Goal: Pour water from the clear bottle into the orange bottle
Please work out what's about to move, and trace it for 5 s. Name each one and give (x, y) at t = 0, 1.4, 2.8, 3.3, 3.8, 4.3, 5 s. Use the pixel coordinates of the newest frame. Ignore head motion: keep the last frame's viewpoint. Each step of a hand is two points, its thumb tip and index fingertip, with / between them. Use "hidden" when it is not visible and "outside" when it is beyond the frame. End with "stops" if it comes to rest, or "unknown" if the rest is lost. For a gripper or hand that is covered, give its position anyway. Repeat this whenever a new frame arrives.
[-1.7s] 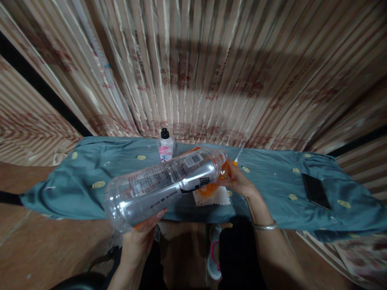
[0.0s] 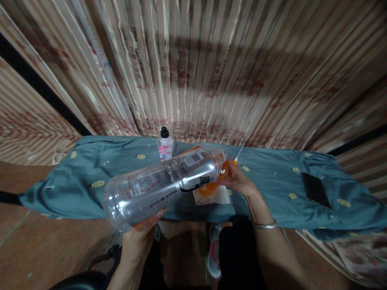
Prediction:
left hand: (162, 207)/(152, 201) (161, 209)/(151, 200) (163, 208)/(150, 200) (164, 207)/(148, 197) (164, 207)/(145, 188) (166, 207)/(140, 179) (166, 207)/(140, 180)

